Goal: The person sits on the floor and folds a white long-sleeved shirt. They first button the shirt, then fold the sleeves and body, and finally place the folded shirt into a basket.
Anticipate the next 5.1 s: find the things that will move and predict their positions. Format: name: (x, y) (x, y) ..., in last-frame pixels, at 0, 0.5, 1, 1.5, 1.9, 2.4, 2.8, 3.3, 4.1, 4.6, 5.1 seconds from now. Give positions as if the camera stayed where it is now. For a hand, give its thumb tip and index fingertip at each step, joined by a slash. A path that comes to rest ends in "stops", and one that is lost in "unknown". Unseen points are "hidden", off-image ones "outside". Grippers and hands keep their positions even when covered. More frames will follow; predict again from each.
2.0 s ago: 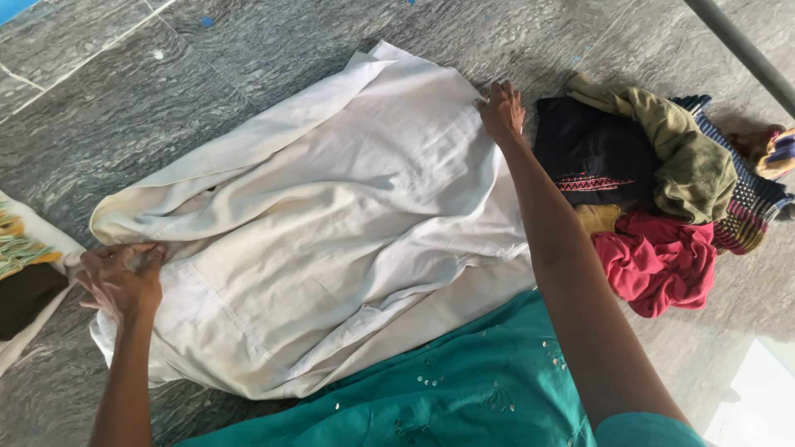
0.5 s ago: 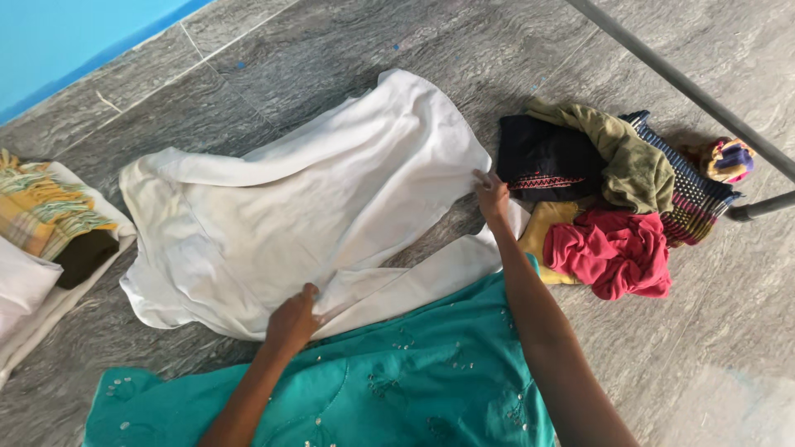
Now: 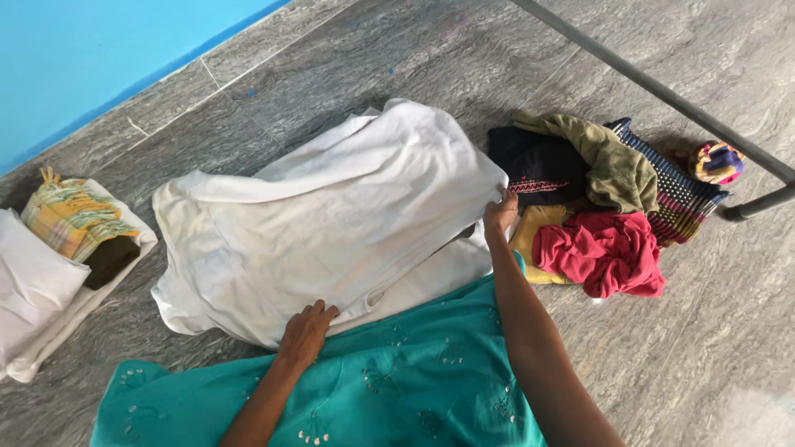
white long-sleeved shirt: (333, 226) (325, 226) (321, 225) (316, 229) (320, 209) (315, 216) (311, 229) (311, 220) (313, 243) (314, 248) (315, 249)
left hand: (325, 322)/(337, 307) (336, 363)/(340, 351) (330, 331)/(326, 322) (284, 268)/(288, 268) (269, 281)/(254, 277) (233, 275)/(233, 275) (209, 306)/(213, 299) (217, 301)/(213, 304) (180, 324)/(183, 325) (186, 335)/(181, 333) (197, 342)/(193, 341)
right hand: (493, 199)/(501, 180) (490, 244)/(503, 223) (476, 248)/(485, 243) (419, 155)/(415, 160) (448, 179)/(442, 164) (483, 211)/(480, 199) (489, 231)/(482, 216) (450, 202)/(458, 187) (488, 212)/(489, 208) (457, 217)/(462, 201) (483, 200)/(482, 181)

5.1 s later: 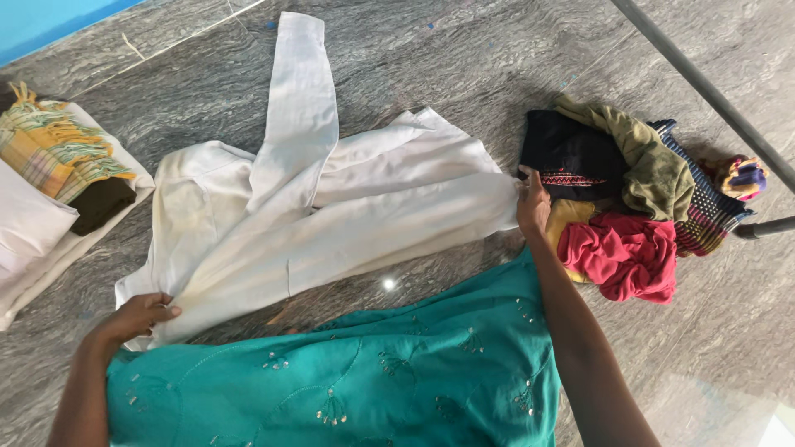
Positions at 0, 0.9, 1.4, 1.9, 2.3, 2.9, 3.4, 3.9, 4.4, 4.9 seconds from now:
white long-sleeved shirt: (328, 217) (318, 215) (331, 201) (334, 194) (338, 206) (325, 205) (325, 201) (322, 204) (324, 211) (333, 234)
left hand: (182, 308)/(175, 303) (163, 287)/(152, 269) (260, 255)/(253, 211) (293, 259)/(313, 231) (323, 295)/(317, 253) (307, 262)/(294, 238) (287, 215)/(274, 203) (279, 125)/(258, 114) (290, 105)/(285, 96) (360, 311)/(367, 294)
right hand: (522, 187)/(525, 167) (463, 218)/(471, 192) (456, 210)/(468, 179) (447, 212)/(438, 189) (390, 268)/(384, 237) (383, 260)/(379, 238) (379, 257)/(379, 237) (380, 254)/(379, 241) (376, 251)/(375, 231) (453, 228)/(437, 212)

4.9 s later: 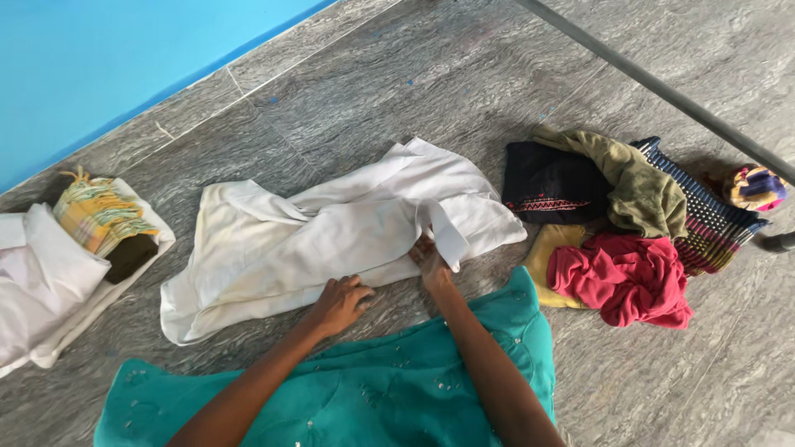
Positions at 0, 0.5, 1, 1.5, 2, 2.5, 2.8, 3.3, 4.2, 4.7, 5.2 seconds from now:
white long-sleeved shirt: (340, 242) (345, 245) (346, 244) (345, 241) (349, 241) (346, 237) (350, 237) (344, 237) (345, 245) (342, 264) (354, 264)
left hand: (365, 307)/(371, 292) (275, 329)/(273, 280) (275, 327)/(275, 275) (273, 327)/(272, 275) (273, 322)/(263, 277) (271, 324)/(255, 290) (272, 323)/(240, 292) (268, 322)/(244, 310) (253, 320)/(253, 311) (254, 345)/(246, 338) (326, 264)/(317, 262)
right hand: (446, 231)/(434, 221) (449, 228)/(457, 217) (485, 205)/(478, 199) (486, 211)/(512, 225) (452, 220)/(468, 207) (461, 216)/(477, 207) (476, 208)/(485, 193) (492, 218)/(505, 213) (434, 254)/(431, 237) (438, 260)/(440, 258) (436, 236)/(435, 231)

